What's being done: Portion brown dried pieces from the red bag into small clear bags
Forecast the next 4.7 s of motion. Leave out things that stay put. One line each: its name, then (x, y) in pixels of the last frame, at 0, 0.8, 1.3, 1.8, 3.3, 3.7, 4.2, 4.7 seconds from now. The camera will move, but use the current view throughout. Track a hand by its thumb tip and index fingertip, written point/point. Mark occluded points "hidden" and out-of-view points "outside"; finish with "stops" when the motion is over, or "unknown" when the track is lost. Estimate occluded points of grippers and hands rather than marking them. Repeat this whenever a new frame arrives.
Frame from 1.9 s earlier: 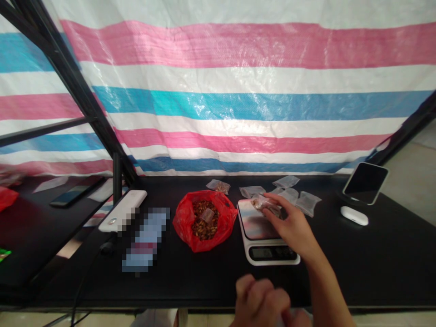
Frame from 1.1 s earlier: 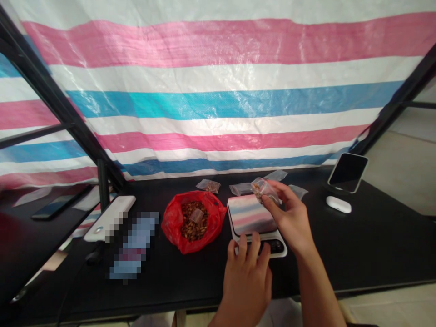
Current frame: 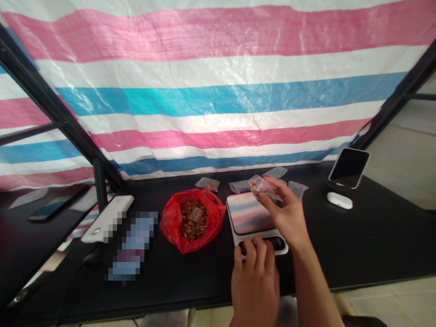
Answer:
small clear bag of brown pieces: (262, 189) (266, 191) (270, 190) (270, 191) (252, 204) (251, 212) stops
left hand: (275, 258)/(268, 241) (282, 271)/(278, 249) (284, 263)/(277, 244) (282, 262)/(279, 242) (286, 271)/(283, 266) (288, 289)/(291, 290) (296, 297)/(296, 298) (294, 294)/(293, 299)
right hand: (260, 192)/(264, 179) (263, 194)/(266, 181) (268, 194)/(270, 182) (270, 194)/(272, 182) (251, 206)/(248, 194) (267, 189)/(266, 183) (273, 190)/(272, 184) (255, 200)/(255, 188)

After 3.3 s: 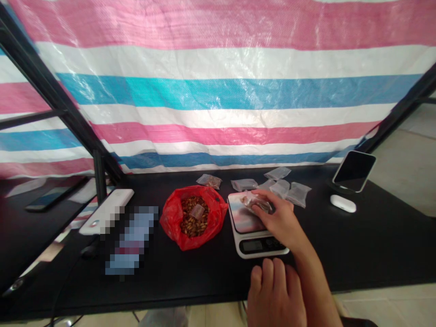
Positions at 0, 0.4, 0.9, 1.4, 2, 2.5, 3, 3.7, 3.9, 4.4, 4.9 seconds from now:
left hand: (287, 272)/(284, 268) (291, 291)/(293, 293) (299, 300)/(297, 301) (296, 297)/(295, 302) (203, 218)/(214, 223) (180, 215)/(190, 216) (188, 221)/(190, 221) (224, 202)/(226, 201) (233, 199)/(234, 199) (212, 203)/(217, 198) (198, 220)/(206, 218)
right hand: (253, 205)/(251, 193) (273, 188)/(270, 183) (278, 190)/(277, 184) (259, 199)/(258, 187) (254, 207)/(252, 191) (273, 202)/(264, 186) (279, 199)/(274, 186) (281, 195)/(279, 184) (286, 195)/(284, 183) (290, 196)/(289, 185) (281, 196)/(279, 187)

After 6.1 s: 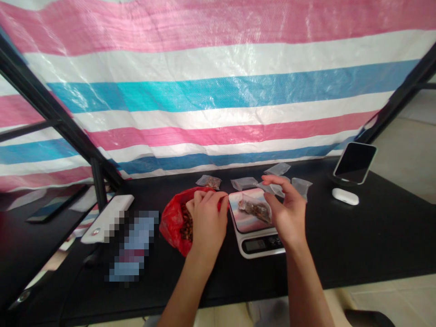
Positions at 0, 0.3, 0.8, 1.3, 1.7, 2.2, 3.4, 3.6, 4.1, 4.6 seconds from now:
small clear bag of brown pieces: (255, 210) (255, 210) (255, 210) (255, 210) (255, 210) (255, 210) (253, 204) (252, 202) (244, 203) (242, 201)
left hand: (226, 200)/(228, 200) (230, 194)/(237, 190) (202, 210)/(208, 208) (206, 217)/(209, 214) (219, 209)/(218, 204) (218, 211)/(218, 212) (214, 221)/(221, 218) (201, 218)/(208, 218) (199, 219)/(205, 218) (223, 206)/(225, 202)
right hand: (267, 195)/(263, 184) (270, 194)/(265, 183) (277, 193)/(273, 183) (279, 193)/(275, 181) (283, 193)/(279, 182) (285, 193)/(280, 182) (250, 205)/(246, 193) (255, 196)/(251, 186) (242, 205)/(243, 189) (240, 204)/(237, 192)

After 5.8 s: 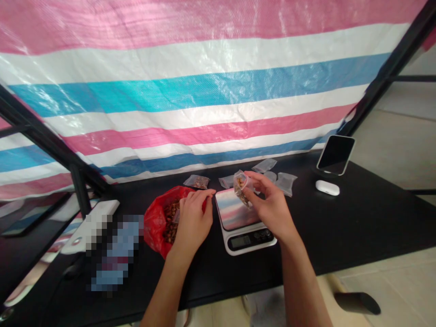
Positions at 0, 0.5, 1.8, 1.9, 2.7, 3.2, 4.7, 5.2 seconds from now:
small clear bag of brown pieces: (243, 188) (254, 183) (229, 192) (231, 197) (233, 210) (233, 210) (220, 208) (193, 211)
left hand: (209, 197)/(216, 192) (199, 206)/(196, 201) (225, 192)/(227, 178) (226, 194)/(229, 178) (203, 205)/(209, 191) (187, 220)/(188, 209) (208, 210)/(211, 205) (185, 204)/(195, 203)
right hand: (243, 188)/(243, 173) (253, 184)/(259, 170) (235, 194)/(234, 177) (237, 191)/(234, 182) (254, 184)/(254, 180) (274, 180)/(270, 178) (222, 193)/(224, 195) (200, 199)/(201, 198)

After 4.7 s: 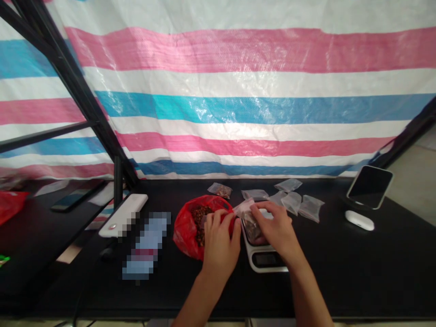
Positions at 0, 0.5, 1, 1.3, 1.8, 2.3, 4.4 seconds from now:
small clear bag of brown pieces: (249, 221) (228, 219) (216, 221) (211, 224) (214, 227) (246, 199) (215, 190)
small clear zip bag: (255, 194) (255, 194) (255, 194) (255, 194) (255, 194) hidden (186, 228)
left hand: (236, 220)/(238, 217) (220, 211)/(227, 212) (212, 211)/(216, 212) (207, 212)/(208, 210) (211, 220)/(212, 225) (206, 228)/(208, 216) (177, 238)/(174, 220)
right hand: (251, 206)/(251, 209) (235, 208)/(233, 208) (221, 212)/(219, 215) (217, 211)/(216, 213) (214, 217)/(215, 222) (254, 185)/(250, 181) (206, 220)/(199, 218)

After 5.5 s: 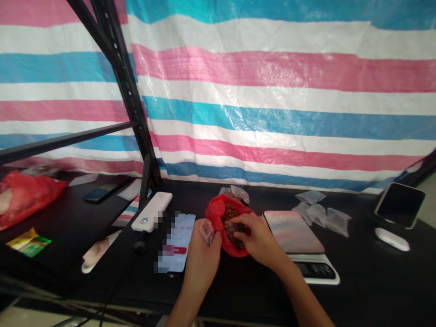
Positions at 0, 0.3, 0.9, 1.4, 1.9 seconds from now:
small clear zip bag: (207, 233) (223, 229) (225, 223) (217, 227) (219, 221)
small clear plastic scoop cup: (232, 227) (235, 215) (231, 212) (237, 214) (242, 215)
left hand: (216, 229)/(213, 224) (224, 226)/(222, 219) (229, 219)/(229, 217) (219, 221)/(218, 220) (221, 220)/(222, 218)
right hand: (239, 232)/(230, 224) (243, 222)/(236, 209) (243, 219)/(224, 213) (248, 214)/(234, 205) (253, 219)/(240, 208)

